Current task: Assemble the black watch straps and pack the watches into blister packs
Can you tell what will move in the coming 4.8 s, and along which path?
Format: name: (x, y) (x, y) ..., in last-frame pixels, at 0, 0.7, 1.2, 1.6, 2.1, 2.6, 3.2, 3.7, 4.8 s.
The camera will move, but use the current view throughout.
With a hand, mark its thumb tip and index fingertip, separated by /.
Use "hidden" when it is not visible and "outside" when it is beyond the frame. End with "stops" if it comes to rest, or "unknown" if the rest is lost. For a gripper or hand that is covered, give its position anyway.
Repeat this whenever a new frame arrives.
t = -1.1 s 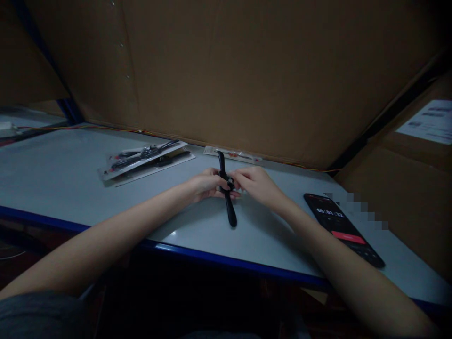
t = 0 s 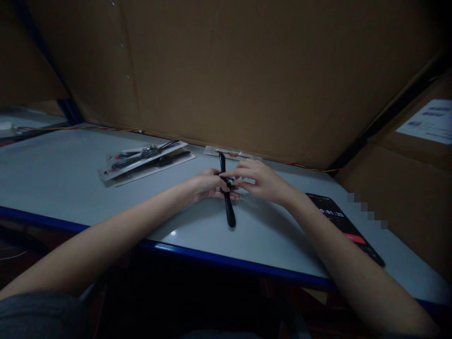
black wristwatch: (227, 184) (228, 184) (227, 184) (226, 182) (226, 183) (226, 182) (226, 182) (227, 185) (213, 174)
left hand: (229, 192)/(236, 182) (230, 192)/(235, 181) (229, 192)/(233, 179) (229, 191)/(232, 179) (229, 192)/(233, 180) (228, 191)/(232, 179) (230, 193)/(231, 175) (230, 196)/(236, 182) (217, 165)/(218, 165)
right hand: (235, 183)/(224, 180) (236, 178)/(229, 182) (237, 181)/(228, 184) (233, 183)/(234, 184) (232, 184)/(233, 182) (239, 182)/(228, 182) (227, 177)/(232, 189) (230, 182)/(235, 186) (237, 155)/(241, 153)

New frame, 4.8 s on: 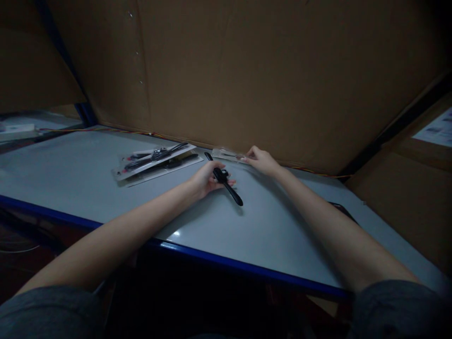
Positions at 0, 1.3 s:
black wristwatch: (221, 176) (228, 159)
left hand: (225, 167)/(226, 168) (226, 154)/(227, 153)
right hand: (244, 158)/(248, 156) (232, 173)/(226, 173)

